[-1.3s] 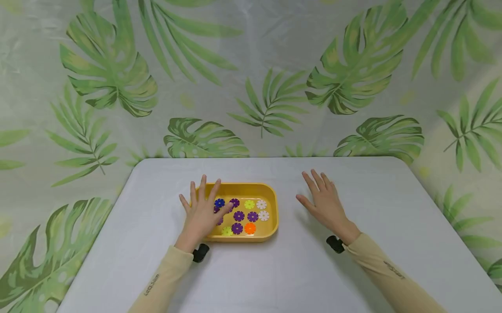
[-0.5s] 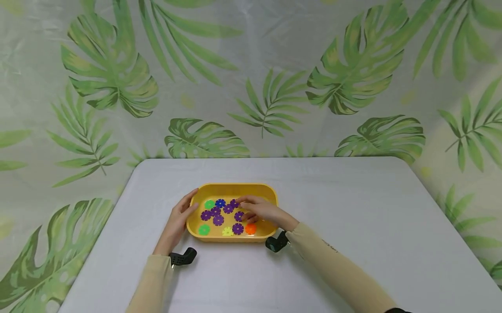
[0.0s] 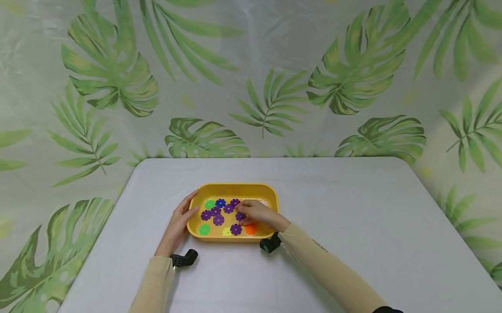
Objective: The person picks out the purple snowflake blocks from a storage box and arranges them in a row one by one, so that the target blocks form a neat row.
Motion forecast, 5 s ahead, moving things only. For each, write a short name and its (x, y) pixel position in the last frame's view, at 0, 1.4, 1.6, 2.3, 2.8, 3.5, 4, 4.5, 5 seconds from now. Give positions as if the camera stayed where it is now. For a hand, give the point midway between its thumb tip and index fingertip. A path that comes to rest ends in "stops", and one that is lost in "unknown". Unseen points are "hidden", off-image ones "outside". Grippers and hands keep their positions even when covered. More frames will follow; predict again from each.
purple snowflake block: (240, 217) (291, 198) (293, 204) (290, 208) stops
purple snowflake block: (236, 230) (236, 230) (236, 230) (236, 230) (236, 230) (240, 223) (281, 200) (303, 205) (303, 208)
right hand: (241, 208) (295, 193) (298, 199) (276, 195) (238, 218) (242, 218) (285, 194) (307, 200) (286, 191)

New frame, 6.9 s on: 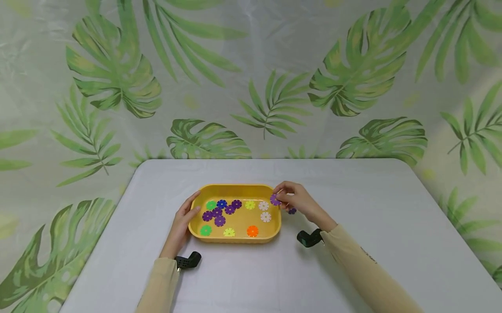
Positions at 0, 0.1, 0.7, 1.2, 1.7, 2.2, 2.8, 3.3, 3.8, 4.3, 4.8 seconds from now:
purple snowflake block: (275, 199) (287, 198) (318, 210) stops
purple snowflake block: (236, 204) (236, 204) (236, 204) (236, 204) (236, 204) (240, 205) (245, 206) (300, 197) (334, 211) stops
right hand: (278, 195) (291, 192) (323, 204) (291, 191) (243, 196) (237, 207) (248, 202) (302, 193) (337, 206) (315, 193) (252, 193)

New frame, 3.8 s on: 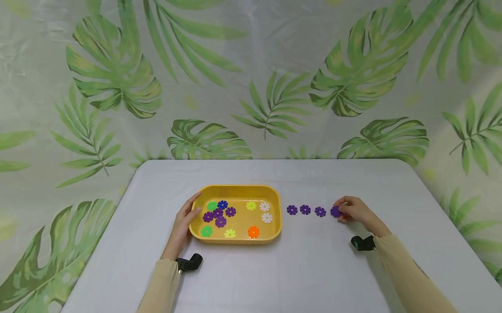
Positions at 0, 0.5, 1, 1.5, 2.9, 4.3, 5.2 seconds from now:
purple snowflake block: (231, 211) (231, 211) (231, 211) (230, 212) (306, 198) hidden (353, 215)
right hand: (338, 207) (317, 193) (253, 194) (231, 205) (307, 193) (304, 190) (221, 215)

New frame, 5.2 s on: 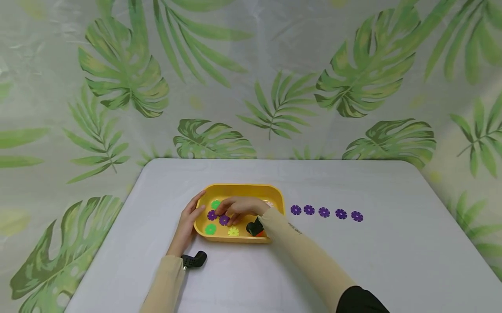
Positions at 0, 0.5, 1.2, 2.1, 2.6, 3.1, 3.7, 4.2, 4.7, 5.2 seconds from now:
purple snowflake block: (224, 221) (225, 213) (293, 198) (372, 217) stops
purple snowflake block: (225, 213) (225, 213) (225, 213) (225, 213) (225, 213) (225, 213) (224, 214) (230, 215) (261, 202) (328, 200)
right hand: (225, 214) (231, 213) (295, 192) (374, 211) (332, 193) (254, 195) (225, 212) (233, 214) (261, 199) (327, 196)

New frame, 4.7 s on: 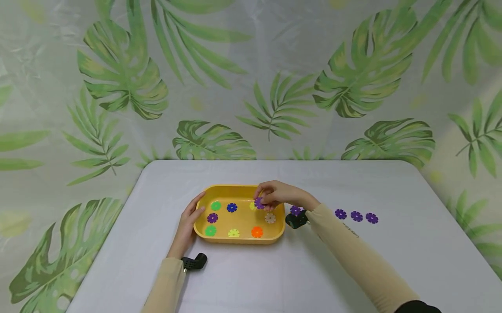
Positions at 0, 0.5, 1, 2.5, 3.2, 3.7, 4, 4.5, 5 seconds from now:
purple snowflake block: (260, 203) (327, 201) (379, 213) (388, 220) stops
purple snowflake block: (213, 217) (213, 217) (213, 217) (213, 217) (213, 218) (223, 216) (241, 205) (304, 196) (380, 207)
right hand: (260, 200) (326, 197) (379, 208) (243, 200) (215, 217) (224, 211) (242, 200) (305, 191) (379, 202)

